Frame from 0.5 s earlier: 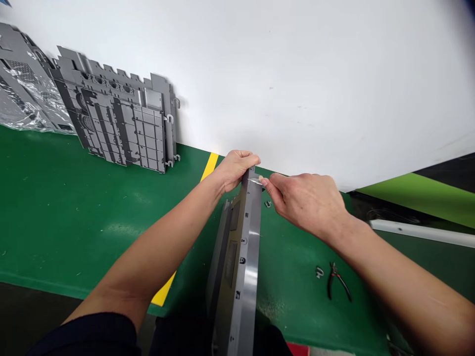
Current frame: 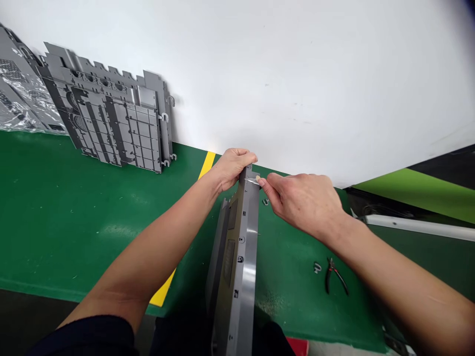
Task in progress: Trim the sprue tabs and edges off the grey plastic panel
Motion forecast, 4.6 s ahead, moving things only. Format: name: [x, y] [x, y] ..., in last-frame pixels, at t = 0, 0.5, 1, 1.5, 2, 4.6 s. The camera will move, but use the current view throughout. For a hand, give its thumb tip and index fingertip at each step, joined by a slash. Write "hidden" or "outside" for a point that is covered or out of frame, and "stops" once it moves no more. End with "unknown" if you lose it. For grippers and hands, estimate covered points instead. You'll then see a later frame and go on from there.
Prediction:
grey plastic panel: [237, 258] [238, 257] [238, 256] [240, 256] [239, 278] [243, 282]
small trimming knife: [260, 181] [262, 188] [260, 178] [304, 228] [276, 340] [327, 349]
left hand: [259, 161]/[247, 163] [259, 160]/[244, 163] [259, 160]/[246, 163] [262, 188]/[262, 162] [261, 178]/[262, 166] [266, 180]/[264, 172]
right hand: [262, 183]/[280, 195] [263, 188]/[283, 205] [261, 178]/[280, 194] [304, 225]/[310, 249] outside [330, 347]/[310, 340]

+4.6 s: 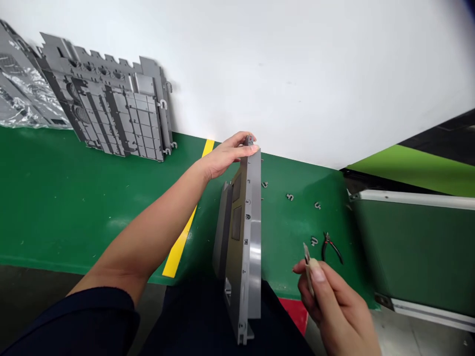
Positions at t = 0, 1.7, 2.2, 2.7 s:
grey plastic panel: [243, 237] hidden [175, 264] [208, 235]
small trimming knife: [310, 273] [296, 277] [296, 283] [294, 277]
right hand: [311, 268]/[298, 272] [297, 265]/[289, 276] [297, 270]/[289, 282] [294, 265]/[287, 276]

